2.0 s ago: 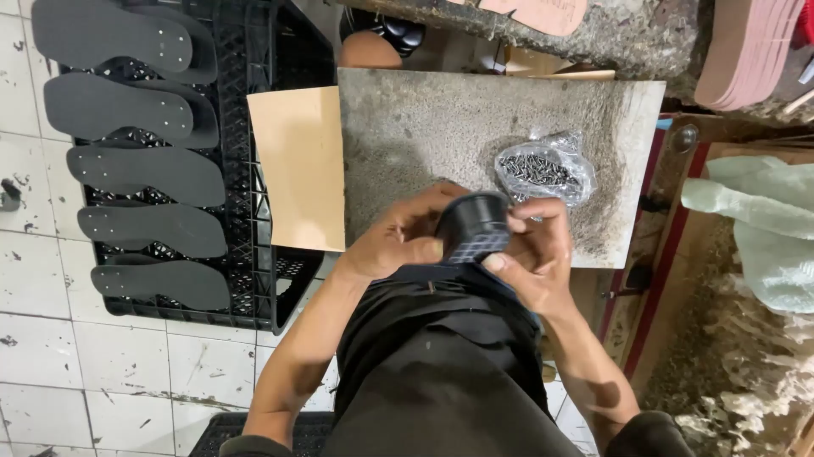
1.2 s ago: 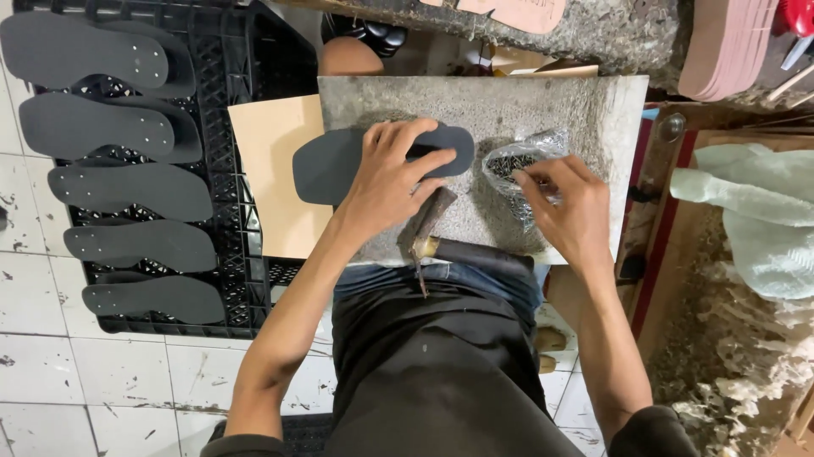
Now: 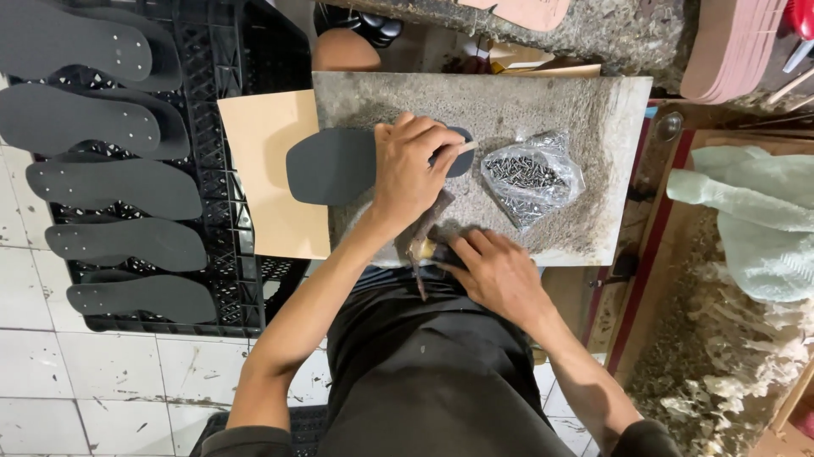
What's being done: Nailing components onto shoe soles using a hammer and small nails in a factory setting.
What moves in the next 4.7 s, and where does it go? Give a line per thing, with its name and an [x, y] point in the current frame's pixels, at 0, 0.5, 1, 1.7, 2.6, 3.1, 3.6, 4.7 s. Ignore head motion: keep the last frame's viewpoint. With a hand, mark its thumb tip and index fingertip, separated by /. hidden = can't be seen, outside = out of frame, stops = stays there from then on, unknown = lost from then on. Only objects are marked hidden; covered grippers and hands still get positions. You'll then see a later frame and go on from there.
hammer with dark handle: [435, 251] [523, 201] [545, 205] [508, 180] [499, 185] [440, 258] stops
small pale nail-holding stick: [466, 147] [456, 149] [457, 146] hidden hidden hidden hidden [464, 172]
left hand: [466, 142]/[461, 145] [458, 143]/[458, 149] [455, 140]/[454, 149] [430, 188]/[429, 136] [428, 186]/[431, 132] [433, 175]/[458, 149] [433, 181]/[441, 157] [460, 168]/[459, 169]
right hand: [449, 266]/[455, 243] [505, 238]/[507, 229] [506, 227]/[509, 227] [484, 224]/[493, 196] [505, 231]/[503, 217] [467, 265]/[484, 253] [513, 179]/[518, 176] [446, 263]/[463, 239]

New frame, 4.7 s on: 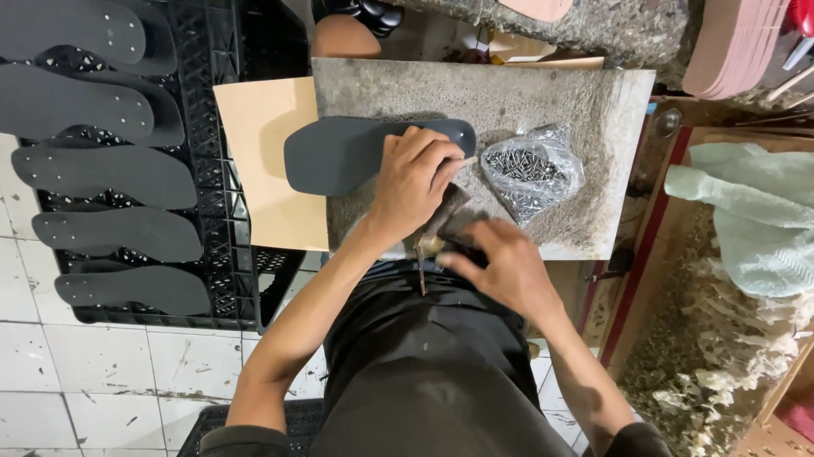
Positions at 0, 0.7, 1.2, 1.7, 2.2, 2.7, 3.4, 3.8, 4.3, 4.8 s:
hammer with dark handle: [443, 248] [516, 235] [522, 228] [519, 212] [536, 227] [538, 236] [513, 194] [509, 229] [458, 207] [434, 248]
small pale nail-holding stick: [466, 163] [451, 153] [463, 159] [463, 160] [461, 161] [459, 165] hidden hidden hidden hidden
left hand: [462, 158]/[461, 159] [444, 153]/[446, 153] [459, 151]/[458, 161] [459, 152]/[459, 161] [453, 155]/[453, 166] [450, 163]/[451, 167] [429, 177]/[432, 127] [433, 173]/[430, 123] [427, 174]/[429, 120] [433, 162]/[456, 154]
right hand: [445, 255]/[462, 231] [510, 259]/[508, 243] [509, 246]/[510, 257] [513, 242]/[509, 214] [501, 252]/[509, 237] [507, 257]/[506, 243] [514, 247]/[514, 232] [471, 234]/[477, 197] [460, 226]/[456, 173] [462, 251]/[477, 238]

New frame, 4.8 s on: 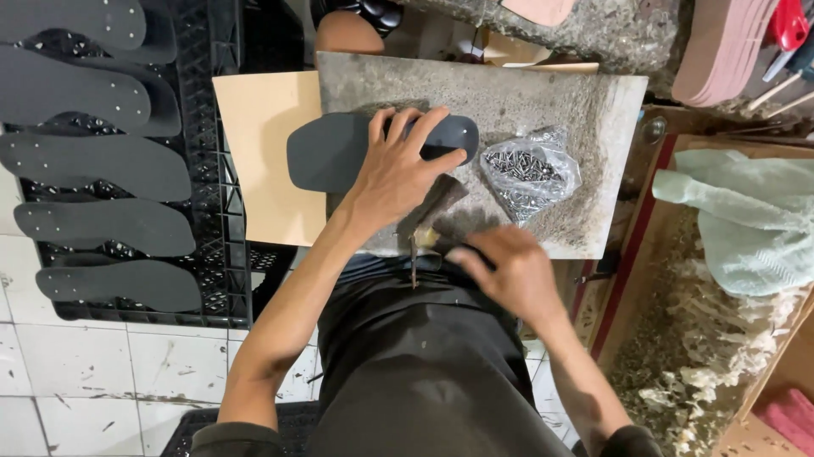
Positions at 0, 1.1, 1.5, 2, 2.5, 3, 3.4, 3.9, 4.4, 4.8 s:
black heeled shoe sole: [382, 149] [394, 163] [393, 148] [393, 148] [393, 148] [388, 149] [384, 149] stops
hammer with dark handle: [439, 241] [442, 238] [442, 238] [442, 238] [439, 239] [515, 213] [526, 190] [500, 181] [626, 264] [592, 272]
small pale nail-holding stick: hidden hidden [468, 195] [466, 207] [457, 136] [455, 137] [451, 138] [444, 142] hidden hidden
left hand: [437, 159]/[460, 150] [419, 167]/[433, 190] [468, 195]/[466, 166] [465, 205]/[460, 198] [456, 135]/[451, 136] [449, 134]/[451, 140] [448, 131]/[448, 140] [445, 133]/[444, 144] [423, 177]/[418, 123] [417, 173]/[419, 126]
right hand: [463, 247]/[478, 235] [535, 167]/[532, 161] [490, 198]/[497, 178] [472, 198]/[476, 189] [449, 261]/[464, 239] [497, 252]/[502, 229] [503, 224]/[514, 209] [495, 225]/[509, 204] [537, 251]/[537, 219] [496, 213]/[510, 205]

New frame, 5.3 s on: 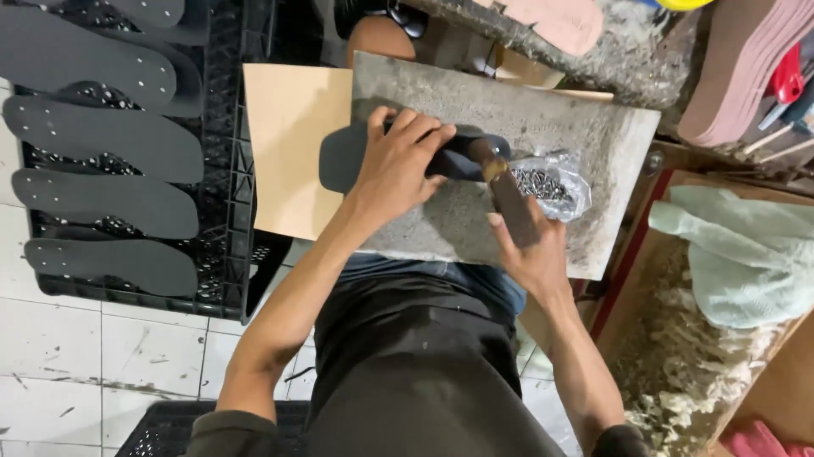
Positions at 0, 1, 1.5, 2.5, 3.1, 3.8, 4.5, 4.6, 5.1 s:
black heeled shoe sole: [413, 157] [425, 145] [425, 141] [419, 142] [413, 144] [407, 147] [406, 156] [400, 148] [404, 146]
hammer with dark handle: [505, 188] [461, 249] [461, 249] [527, 227] [522, 209] [508, 190] [504, 191] [526, 207] [449, 242]
small pale nail-holding stick: hidden [472, 176] [492, 226] [472, 160] [466, 159] hidden hidden hidden hidden
left hand: [438, 177]/[448, 135] [472, 175]/[479, 159] [495, 228]/[494, 218] [472, 153]/[471, 163] [466, 157]/[466, 164] [436, 168]/[449, 127] [433, 175]/[445, 130] [438, 169]/[447, 126] [434, 166]/[451, 118]
right hand: [489, 227]/[512, 222] [549, 189]/[551, 190] [494, 215]/[510, 197] [497, 259]/[499, 243] [500, 239]/[505, 219] [501, 233]/[511, 202] [484, 224]/[500, 190] [492, 231]/[504, 206] [459, 265]/[482, 244]

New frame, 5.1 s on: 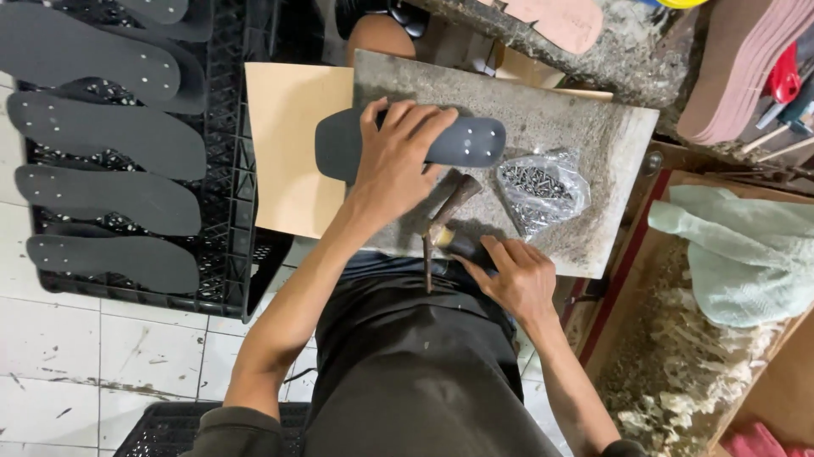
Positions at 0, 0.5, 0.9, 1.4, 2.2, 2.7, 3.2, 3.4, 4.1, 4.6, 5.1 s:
black heeled shoe sole: [410, 142] [386, 141] [213, 141] [83, 140] [100, 133] stops
black heeled shoe sole: hidden hidden hidden hidden hidden outside outside [496, 65] [499, 265] [489, 264] [445, 145]
left hand: [439, 162]/[457, 115] [368, 189]/[349, 158] [243, 174]/[244, 168] [120, 159]/[116, 160] [315, 121]/[309, 114] [452, 114]/[456, 100] [444, 88]/[450, 84] [422, 48]/[441, 46] [519, 228]/[501, 216] [476, 227]/[498, 205] [480, 169]/[500, 151]
right hand: [461, 261]/[485, 241] [464, 175]/[458, 152] [261, 185]/[247, 154] [157, 156]/[145, 130] outside outside outside [514, 125]/[520, 120] [511, 223]/[539, 174] [530, 234]/[531, 208] [537, 199]/[550, 188]

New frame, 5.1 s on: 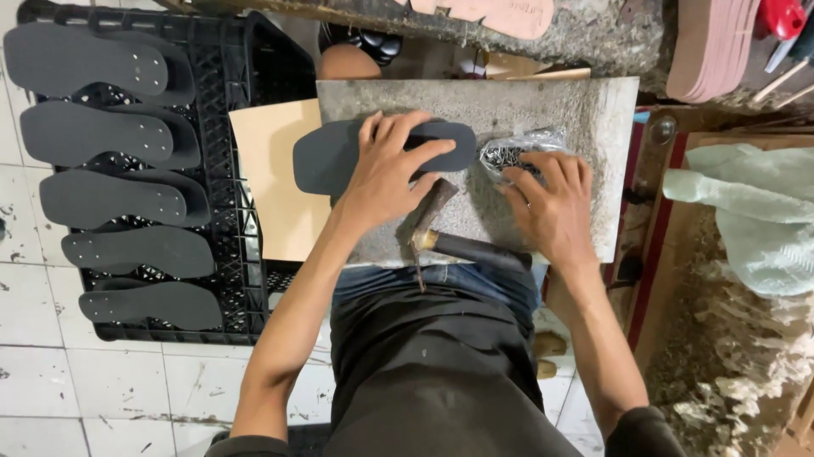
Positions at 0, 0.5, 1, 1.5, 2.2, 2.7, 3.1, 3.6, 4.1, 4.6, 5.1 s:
black heeled shoe sole: [384, 154] [379, 154] [376, 154] [374, 153] [375, 147] [377, 149] [374, 150] [371, 145] [368, 145] [368, 148] [369, 153]
hammer with dark handle: [439, 242] [439, 242] [439, 242] [439, 242] [439, 242] [436, 246] [500, 236] [523, 174] [516, 178] [531, 179] [527, 173]
small pale nail-holding stick: hidden hidden hidden [443, 184] [463, 213] [460, 137] [459, 137] [455, 135] [450, 139] hidden hidden
left hand: [435, 169]/[448, 148] [423, 173]/[443, 153] [428, 177]/[444, 156] [442, 178]/[448, 152] [475, 216]/[475, 205] [455, 135]/[453, 142] [456, 134]/[454, 141] [451, 130]/[453, 135] [449, 131]/[450, 135] [451, 163]/[442, 128] [432, 179]/[433, 128]
right hand: [501, 188]/[509, 174] [507, 164]/[512, 162] [505, 171]/[509, 161] [518, 165]/[515, 162] [469, 201]/[477, 183] [446, 261]/[458, 232] [485, 259]/[494, 239] [502, 201]/[508, 167] [493, 208]/[501, 198] [505, 207]/[500, 229] [499, 232]/[499, 205]

